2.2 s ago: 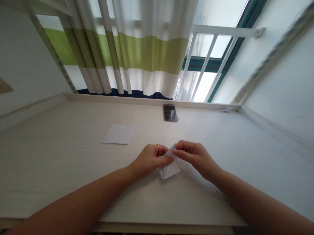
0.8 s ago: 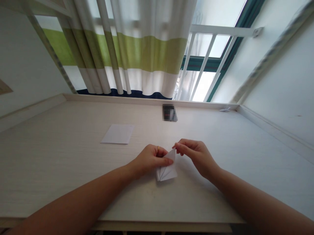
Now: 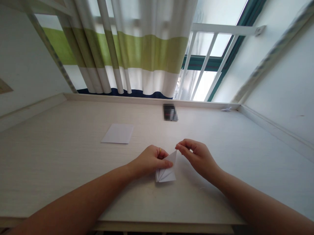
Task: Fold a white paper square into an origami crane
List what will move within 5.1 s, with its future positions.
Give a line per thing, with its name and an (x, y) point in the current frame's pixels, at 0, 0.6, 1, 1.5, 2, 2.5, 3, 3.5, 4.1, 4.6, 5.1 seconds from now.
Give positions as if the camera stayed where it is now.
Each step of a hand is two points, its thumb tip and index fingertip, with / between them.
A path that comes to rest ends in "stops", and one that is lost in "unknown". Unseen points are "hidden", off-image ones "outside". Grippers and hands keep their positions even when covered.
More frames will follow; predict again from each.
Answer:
partly folded white origami paper: (167, 168) (167, 170) (167, 174) (168, 173) (167, 169) (171, 168) (173, 163) (175, 161) (175, 161) (172, 157) (169, 159)
left hand: (175, 166)/(172, 166) (175, 167)/(174, 166) (176, 172)/(174, 172) (176, 173)/(173, 167) (175, 170)/(169, 153) (173, 181)/(171, 156) (172, 164)/(172, 160) (171, 165)/(175, 158) (169, 169)/(176, 158) (169, 158)/(167, 156) (165, 158)/(171, 152)
right hand: (177, 145)/(178, 152) (176, 150)/(175, 154) (174, 157)/(181, 164) (174, 152)/(181, 162) (170, 161)/(171, 158) (174, 160)/(174, 156) (177, 154)/(179, 151) (177, 151)/(178, 148) (177, 152)/(179, 149) (176, 150)/(178, 148) (176, 154)/(175, 155)

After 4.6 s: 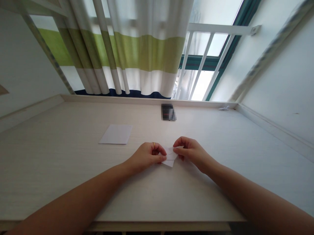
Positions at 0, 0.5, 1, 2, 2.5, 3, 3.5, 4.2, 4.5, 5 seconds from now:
partly folded white origami paper: (169, 157) (167, 159) (166, 154) (163, 154) (161, 154) (163, 155) (165, 155) (166, 156) (167, 155) (166, 151)
left hand: (167, 158)/(165, 156) (163, 157)/(169, 151) (166, 163)/(173, 162) (156, 162)/(160, 157) (159, 163)/(166, 158) (157, 160)/(162, 157) (157, 158)/(160, 158) (165, 155)/(160, 151) (164, 155)/(162, 148) (165, 151)/(161, 147)
right hand: (174, 149)/(175, 147) (174, 153)/(173, 155) (173, 157)/(170, 160) (184, 164)/(177, 152) (164, 179)/(160, 154) (172, 184)/(164, 156) (177, 177)/(169, 159) (171, 158)/(174, 157) (173, 153)/(171, 148) (175, 151)/(169, 142)

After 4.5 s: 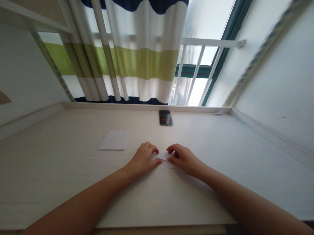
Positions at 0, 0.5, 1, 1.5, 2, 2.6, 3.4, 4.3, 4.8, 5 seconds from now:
partly folded white origami paper: (164, 159) (163, 156) (165, 153) (164, 151) (159, 161) stops
left hand: (161, 159)/(159, 153) (162, 156)/(159, 152) (162, 154)/(162, 155) (157, 149)/(158, 139) (159, 157)/(156, 150) (158, 165)/(157, 162) (152, 164)/(159, 165) (159, 163)/(158, 164) stops
right hand: (170, 157)/(168, 153) (171, 156)/(166, 147) (170, 153)/(166, 149) (173, 152)/(170, 156) (167, 165)/(163, 167) (166, 169)/(163, 172) (164, 160)/(163, 163) stops

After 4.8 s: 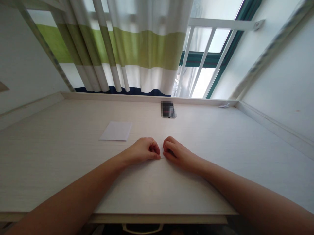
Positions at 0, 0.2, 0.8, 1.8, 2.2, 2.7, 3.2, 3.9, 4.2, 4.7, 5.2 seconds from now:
partly folded white origami paper: (161, 155) (161, 155) (161, 155) (162, 155) (162, 153) (161, 155) (163, 155) (166, 152) (170, 142) (167, 150) (159, 149)
left hand: (161, 157)/(159, 155) (161, 157)/(159, 156) (161, 157)/(159, 155) (159, 157)/(161, 156) (160, 157)/(160, 156) (157, 158)/(161, 156) (156, 158)/(160, 155) (161, 154)/(164, 145) (167, 147)/(164, 140) (164, 143)/(160, 143) (164, 142)/(164, 142)
right hand: (166, 152)/(166, 155) (166, 152)/(166, 154) (165, 153)/(167, 155) (168, 152)/(165, 155) (160, 157)/(164, 154) (167, 156)/(165, 153) (172, 156)/(165, 152) (167, 159)/(169, 154) (168, 143)/(172, 145) (167, 142)/(169, 144) (167, 141)/(167, 151)

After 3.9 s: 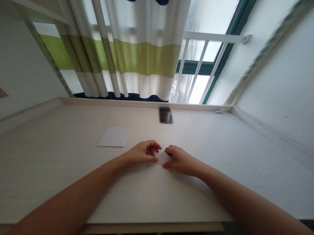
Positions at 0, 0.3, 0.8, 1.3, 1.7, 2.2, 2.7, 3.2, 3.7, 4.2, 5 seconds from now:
partly folded white origami paper: (163, 157) (167, 148) (164, 155) (156, 154) (155, 163) (157, 165) (155, 166) (154, 163) stops
left hand: (158, 160)/(161, 150) (164, 152)/(161, 145) (161, 149)/(157, 149) (161, 148)/(162, 148) (162, 156)/(157, 151) (157, 161)/(159, 161) (156, 163)/(159, 163) (152, 165)/(156, 160) (152, 165)/(156, 158) (152, 165)/(155, 157) (155, 168)/(155, 159)
right hand: (164, 165)/(166, 159) (165, 148)/(169, 151) (164, 147)/(166, 150) (164, 147)/(164, 157) (164, 163)/(163, 162) (164, 163)/(161, 166) (158, 168)/(157, 169) (157, 162)/(157, 167) (158, 160)/(157, 164) stops

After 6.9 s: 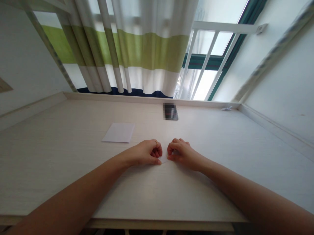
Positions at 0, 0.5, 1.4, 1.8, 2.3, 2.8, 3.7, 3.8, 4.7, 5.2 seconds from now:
left hand: (162, 164)/(161, 156) (162, 164)/(161, 156) (159, 165)/(161, 156) (159, 161)/(162, 149) (159, 154)/(161, 147) (164, 154)/(163, 148) (164, 154)/(163, 150) (164, 154)/(163, 149) (164, 154)/(166, 154) (164, 155)/(166, 156)
right hand: (170, 157)/(170, 157) (162, 159)/(169, 156) (171, 159)/(169, 156) (171, 163)/(165, 164) (170, 161)/(163, 162) (169, 154)/(166, 154) (168, 156)/(167, 151) (168, 156)/(167, 150) (171, 156)/(170, 154) (171, 156)/(170, 156)

